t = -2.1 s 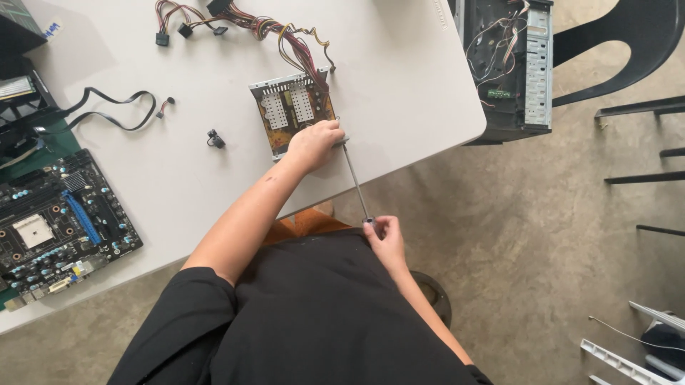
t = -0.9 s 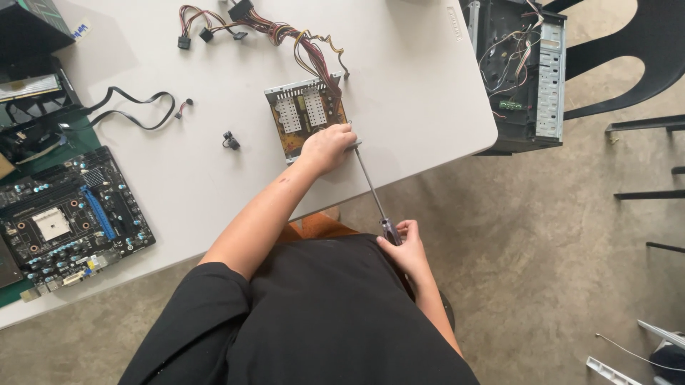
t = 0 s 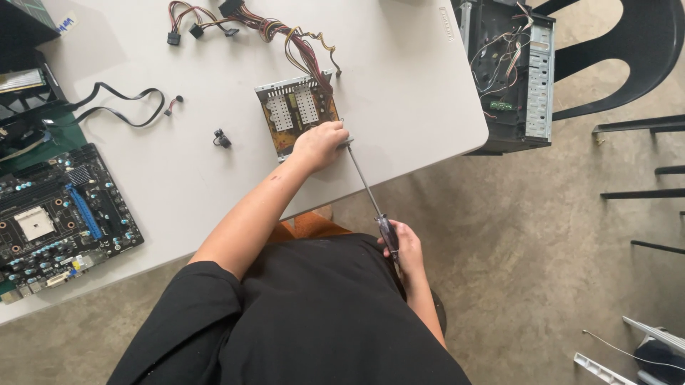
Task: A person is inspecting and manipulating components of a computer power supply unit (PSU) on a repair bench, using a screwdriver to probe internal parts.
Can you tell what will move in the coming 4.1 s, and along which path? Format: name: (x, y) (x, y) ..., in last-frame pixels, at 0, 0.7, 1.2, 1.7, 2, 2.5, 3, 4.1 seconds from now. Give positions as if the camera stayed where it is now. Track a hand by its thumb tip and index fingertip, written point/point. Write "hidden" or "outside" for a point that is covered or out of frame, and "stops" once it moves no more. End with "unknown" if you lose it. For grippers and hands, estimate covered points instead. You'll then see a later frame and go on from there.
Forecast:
right hand: (402, 223)/(388, 221) (377, 243)/(395, 229) (380, 243)/(398, 230) (381, 236)/(396, 230) (394, 227)/(387, 231) (381, 233)/(395, 229) (376, 243)/(394, 229) (374, 227)/(391, 223)

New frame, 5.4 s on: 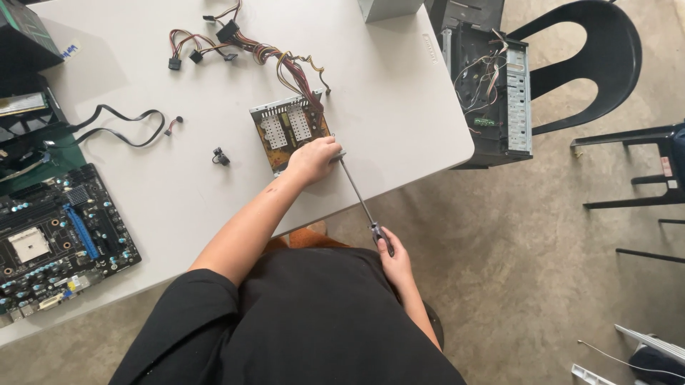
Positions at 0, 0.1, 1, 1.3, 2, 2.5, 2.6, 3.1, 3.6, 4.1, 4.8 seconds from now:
long screwdriver with dark purple handle: (364, 205) (364, 205) (363, 205) (362, 207) (363, 207) (364, 210) (364, 210) (364, 209) (363, 206) (371, 221) (346, 218)
left hand: (330, 164)/(335, 157) (331, 163)/(334, 156) (331, 164)/(333, 155) (330, 164)/(333, 154) (330, 163)/(333, 154) (331, 164)/(334, 155) (331, 165)/(334, 156) (330, 164)/(333, 157) (328, 163)/(333, 157) (302, 132)/(315, 116) (288, 162)/(294, 164)
right hand: (381, 238)/(382, 227) (371, 246)/(392, 229) (369, 246)/(392, 232) (382, 236)/(385, 228) (379, 234)/(380, 228) (386, 229)/(364, 234) (386, 230)/(364, 235) (371, 233)/(372, 226) (370, 231)/(371, 219) (380, 257)/(386, 239) (360, 256)/(365, 231)

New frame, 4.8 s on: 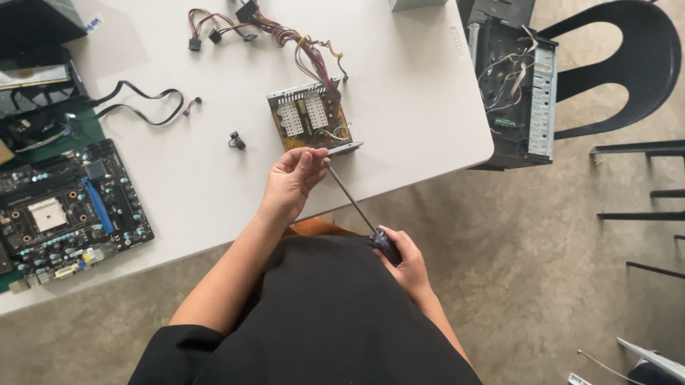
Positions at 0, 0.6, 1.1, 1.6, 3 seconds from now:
left hand: (307, 151)/(313, 153) (314, 162)/(315, 165) (344, 169)/(339, 143) (331, 161)/(343, 143) (332, 160)/(344, 146)

